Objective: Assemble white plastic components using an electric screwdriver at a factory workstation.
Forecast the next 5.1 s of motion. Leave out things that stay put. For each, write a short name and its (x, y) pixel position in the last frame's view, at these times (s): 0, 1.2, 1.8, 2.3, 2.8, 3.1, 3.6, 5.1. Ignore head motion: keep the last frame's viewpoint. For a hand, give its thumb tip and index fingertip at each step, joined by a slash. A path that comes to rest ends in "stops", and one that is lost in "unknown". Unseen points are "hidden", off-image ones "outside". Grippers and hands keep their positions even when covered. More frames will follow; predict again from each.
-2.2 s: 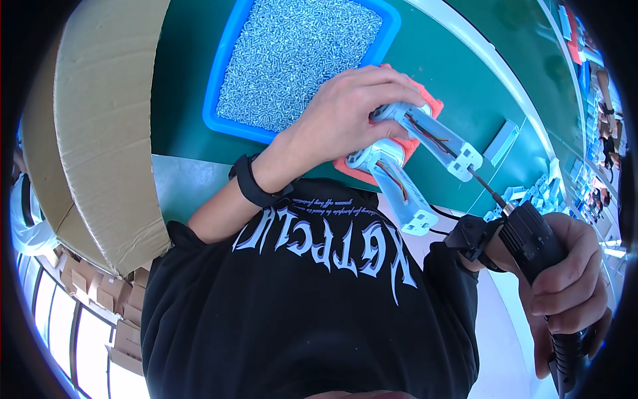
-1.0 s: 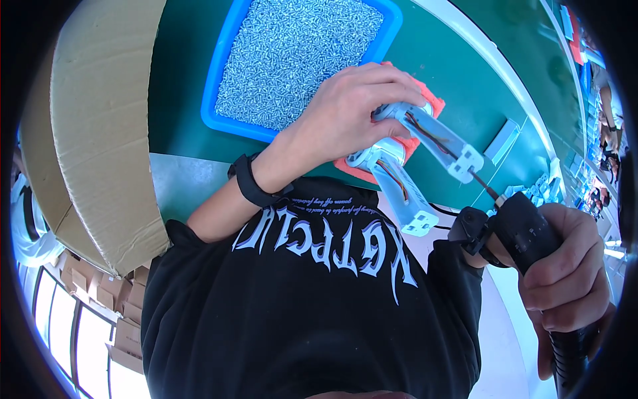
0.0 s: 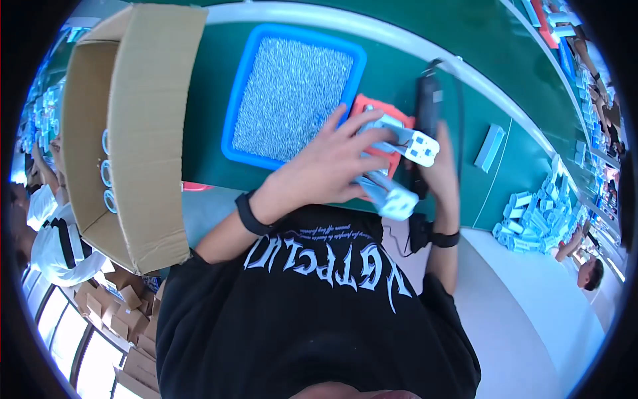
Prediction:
black electric screwdriver: (427, 120) (430, 118) (461, 109) (457, 123) stops
assembled plastic housing with handle: (399, 138) outside outside outside outside outside hidden hidden
assembled plastic housing with handle: (379, 188) outside outside outside outside outside hidden hidden
round plastic housing with wires: hidden hidden hidden hidden (128, 112) (123, 104) (295, 325) (376, 89)
round plastic housing with wires: hidden hidden hidden hidden hidden hidden (274, 286) (376, 139)
left hand: (364, 193)/(386, 164) outside unknown
right hand: (410, 138)/(428, 128) (416, 123)/(420, 105) (454, 99)/(470, 98) (370, 167)/(373, 133) (341, 167)/(341, 147) (343, 167)/(342, 150) (358, 267)/(391, 182) (386, 108)/(386, 72)

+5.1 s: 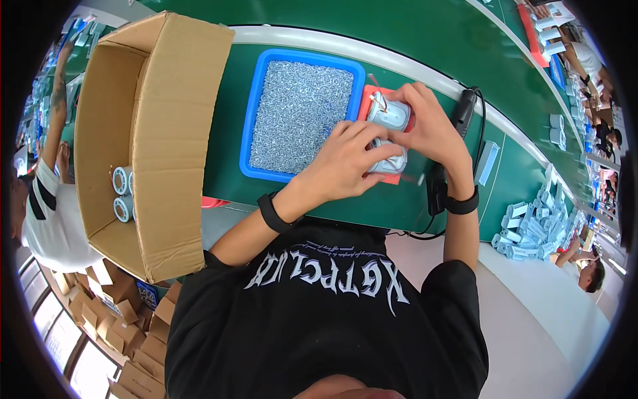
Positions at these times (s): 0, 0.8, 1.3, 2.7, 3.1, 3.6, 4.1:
pale plastic handle shell: (486, 163) (494, 159) (475, 109) (441, 134) (451, 128) (448, 128) (456, 140)
left hand: (381, 178)/(395, 153) (350, 150)/(358, 121) (399, 122)/(409, 111) (395, 125)/(402, 120) (402, 124)/(405, 118) (399, 125)/(404, 121) (401, 127)/(407, 123)
right hand: (394, 130)/(394, 98) (493, 167)/(505, 161) (498, 120)/(491, 83) (427, 162)/(455, 114) (448, 155)/(474, 109) (451, 155)/(464, 108) (445, 160)/(471, 126)

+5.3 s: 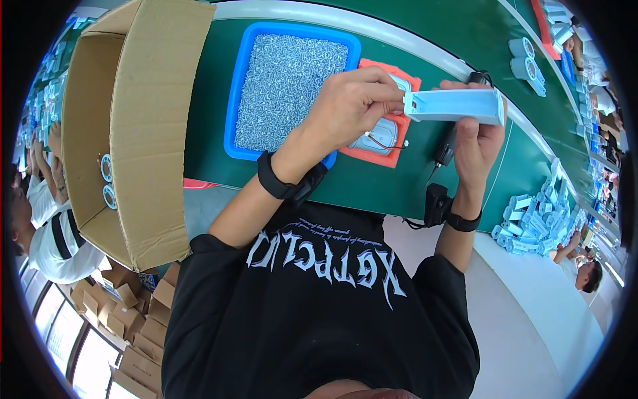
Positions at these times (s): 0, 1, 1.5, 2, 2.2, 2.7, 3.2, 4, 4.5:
round plastic housing with wires: (396, 90) (396, 90) (396, 90) (391, 92) (378, 90) (376, 86) (379, 88) (387, 92) (387, 92)
pale plastic handle shell: (454, 106) (450, 124) (453, 129) (430, 122) (408, 90) (393, 81) (403, 82) (413, 92) (413, 92)
left hand: (392, 104)/(397, 99) (392, 108)/(402, 104) (389, 110)/(400, 104) (387, 101)/(398, 78) (381, 106)/(390, 66) (386, 107)/(386, 72) (383, 106)/(383, 73) (361, 113)/(358, 70) (355, 119)/(360, 79)
right hand: (468, 123)/(466, 80) (450, 151)/(466, 104) (446, 154)/(465, 107) (417, 141)/(438, 104) (393, 105)/(404, 75) (393, 99)/(404, 76) (389, 101)/(401, 82) (532, 190)/(543, 208) (525, 190)/(530, 197)

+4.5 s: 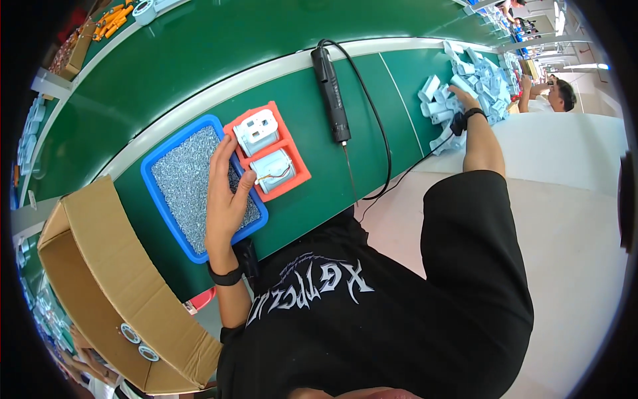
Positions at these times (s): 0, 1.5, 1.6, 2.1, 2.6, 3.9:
black electric screwdriver: (331, 95) (331, 95) (331, 95) (331, 95) (331, 95) (401, 82)
round plastic housing with wires: (272, 170) (272, 170) (272, 170) (272, 170) (269, 173) (260, 180)
pale plastic handle shell: hidden (341, 137) (323, 144) (310, 183) (281, 167) (288, 170)
left hand: (254, 170)/(235, 140) (274, 171)/(277, 157) (272, 170)/(278, 159) (283, 173)/(286, 161) (282, 184)/(265, 153) (243, 201)/(236, 190)
right hand: (445, 88)/(455, 89) (369, 124)/(348, 92) (328, 153)/(313, 107) (306, 193)/(297, 157) (283, 176)/(271, 156) (403, 81)/(391, 43)

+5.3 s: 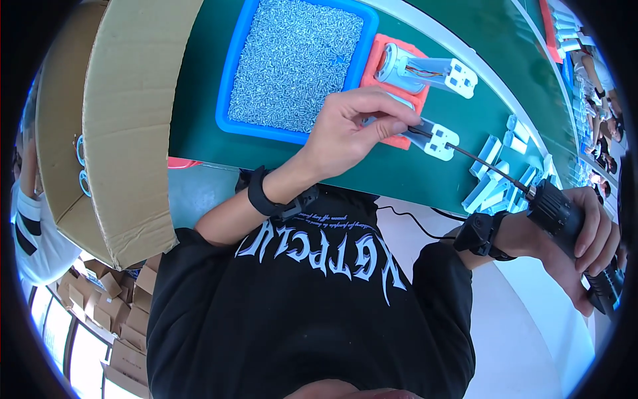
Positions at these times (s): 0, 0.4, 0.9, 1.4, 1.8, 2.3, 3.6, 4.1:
black electric screwdriver: (573, 234) (574, 236) (550, 238) (545, 232) (542, 229) (567, 234) (549, 232) (544, 217)
left hand: (400, 126)/(413, 122) (403, 128)/(416, 118) (326, 104)/(331, 94) (327, 91)/(337, 88) (383, 110)/(404, 108) (391, 116)/(405, 109) (325, 107)/(330, 100) (376, 103)/(384, 97)
right hand: (589, 315)/(611, 269) (589, 317)/(611, 272) (543, 345)/(578, 290) (536, 332)/(575, 291) (533, 341)/(563, 296) (577, 328)/(597, 289) (541, 343)/(571, 292) (534, 341)/(569, 287)

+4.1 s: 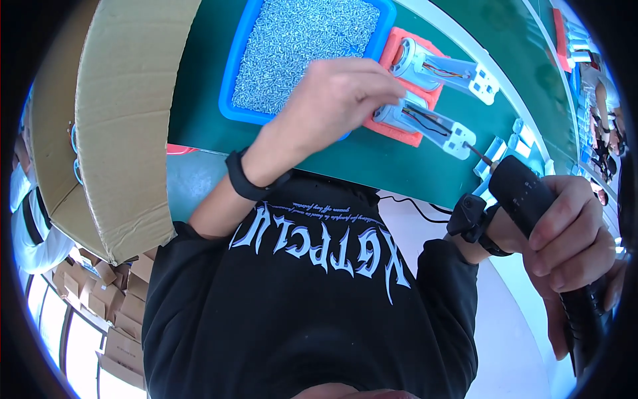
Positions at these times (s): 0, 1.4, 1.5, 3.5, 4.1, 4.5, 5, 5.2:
black electric screwdriver: (548, 229) (550, 242) (545, 245) (596, 240) (589, 211) (582, 191) (582, 191) (582, 185)
left hand: (390, 98)/(399, 93) (364, 99)/(380, 94) (334, 98)/(340, 95) (440, 79)/(455, 77) (432, 78)/(446, 73) (333, 89)/(338, 86) (340, 48)/(342, 49) (352, 43)/(355, 43)
right hand: (529, 345)/(566, 299) (550, 336)/(579, 305) (538, 331)/(577, 304) unknown

